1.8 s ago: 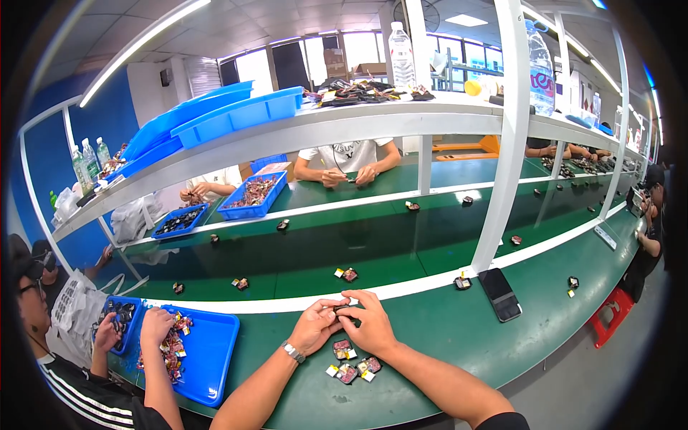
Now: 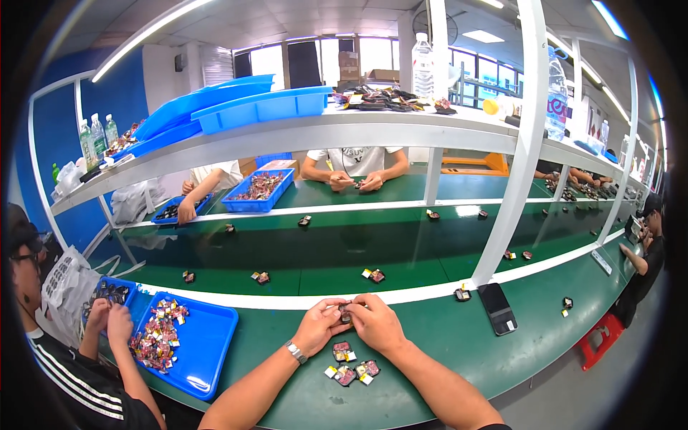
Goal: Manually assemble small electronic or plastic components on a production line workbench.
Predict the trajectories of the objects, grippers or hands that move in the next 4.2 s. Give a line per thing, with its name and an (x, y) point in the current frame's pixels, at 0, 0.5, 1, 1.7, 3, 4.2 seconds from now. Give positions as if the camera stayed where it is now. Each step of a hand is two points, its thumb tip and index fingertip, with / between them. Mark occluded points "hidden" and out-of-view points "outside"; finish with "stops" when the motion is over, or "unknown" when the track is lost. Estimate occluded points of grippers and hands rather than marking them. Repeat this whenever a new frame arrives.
small black housing with red circuit board: (345, 314) (344, 315) (344, 316) (348, 316) (366, 284) (429, 273)
small black housing with red circuit board: (375, 276) (375, 276) (375, 276) (375, 276) (375, 276) (327, 333)
left hand: (339, 311)/(344, 302) (339, 311)/(343, 302) (340, 313)/(345, 304) (341, 314)/(345, 304) (332, 305)/(331, 295) (342, 313)/(355, 310)
right hand: (352, 314)/(351, 308) (352, 317)/(350, 308) (351, 318)/(348, 310) (352, 318)/(350, 312) (367, 278)/(370, 275) (357, 330)/(349, 299)

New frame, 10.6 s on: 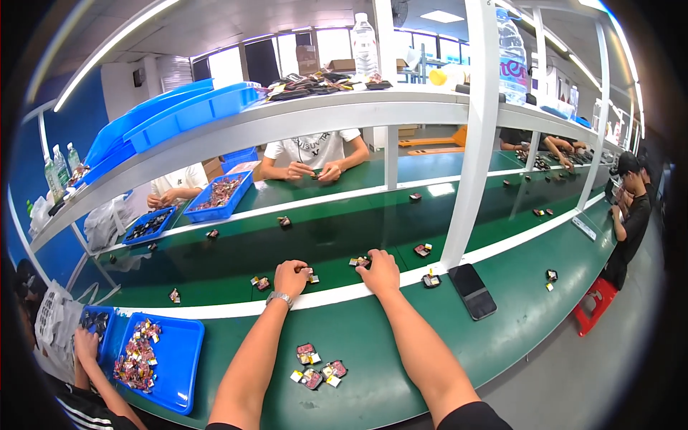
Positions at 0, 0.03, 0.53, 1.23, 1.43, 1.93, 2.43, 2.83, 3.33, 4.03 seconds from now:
small black housing with red circuit board: (307, 274) (308, 273) (282, 284) stops
small black housing with red circuit board: (362, 262) (363, 260) (282, 334) (259, 330) (267, 331) (270, 331) (275, 329) (278, 328) stops
left hand: (308, 269)/(303, 265) (306, 269)/(301, 265) (297, 306)/(311, 308) (298, 317)/(305, 309) (301, 320)/(308, 311) (305, 328)/(311, 314) (301, 324)/(306, 314) stops
right hand: (361, 270)/(373, 253) (360, 271)/(372, 254) (320, 327)/(307, 303) (313, 324)/(308, 317) (316, 328)/(312, 323) (313, 329)/(312, 324) (310, 330)/(309, 325) (310, 329)/(308, 325) (307, 331)/(305, 325) (305, 330)/(300, 324)

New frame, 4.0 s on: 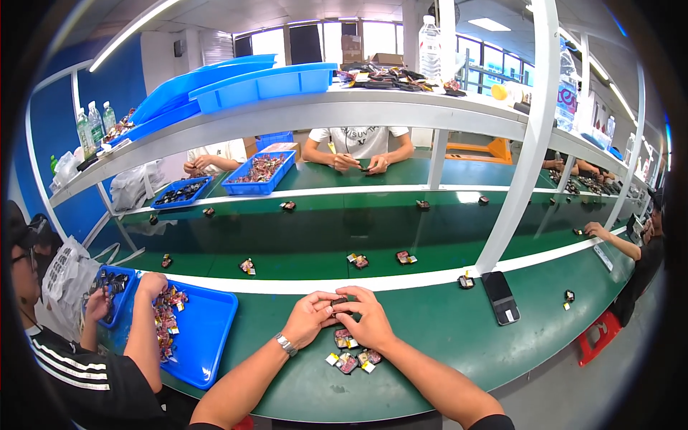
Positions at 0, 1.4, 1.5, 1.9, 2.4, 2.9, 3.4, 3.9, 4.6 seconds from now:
small black housing with red circuit board: (339, 306) (332, 311) (333, 311) (338, 315) (343, 314) (352, 268) (359, 269) stops
small black housing with red circuit board: (358, 260) (358, 260) (358, 260) (358, 260) (358, 260) (358, 260) (404, 259) (331, 320) (333, 315)
left hand: (333, 307)/(338, 299) (335, 307)/(340, 299) (334, 307)/(339, 299) (336, 309)/(339, 302) (340, 312)/(342, 302) (335, 307)/(337, 296) (340, 309)/(345, 302) (340, 309)/(353, 307) (340, 310)/(348, 299)
right hand: (340, 316)/(336, 310) (344, 310)/(342, 304) (343, 311)/(342, 304) (344, 309)/(343, 300) (347, 309)/(347, 301) (360, 264)/(365, 257) (403, 265)/(415, 248) (359, 323)/(346, 297) (353, 316)/(351, 311)

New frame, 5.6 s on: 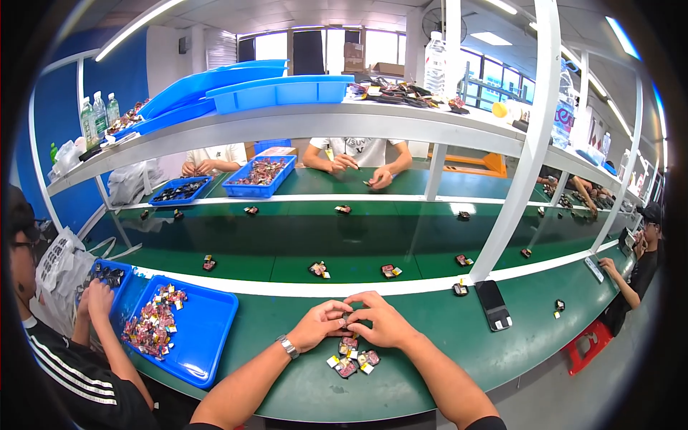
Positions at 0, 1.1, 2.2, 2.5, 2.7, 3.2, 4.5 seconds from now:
small black housing with red circuit board: (347, 319) (376, 308) (382, 306) (380, 303) (379, 301) (372, 303) (367, 308)
left hand: (343, 321)/(351, 310) (333, 314)/(338, 305) (329, 314)/(334, 305) (330, 311)/(334, 303) (329, 310)/(333, 301) (332, 309)/(336, 303) (338, 314)/(340, 303)
right hand: (353, 327)/(350, 322) (341, 320)/(340, 315) (339, 321)/(337, 314) (341, 321)/(337, 311) (345, 316)/(342, 308) (344, 317)/(345, 310) (347, 310)/(348, 301)

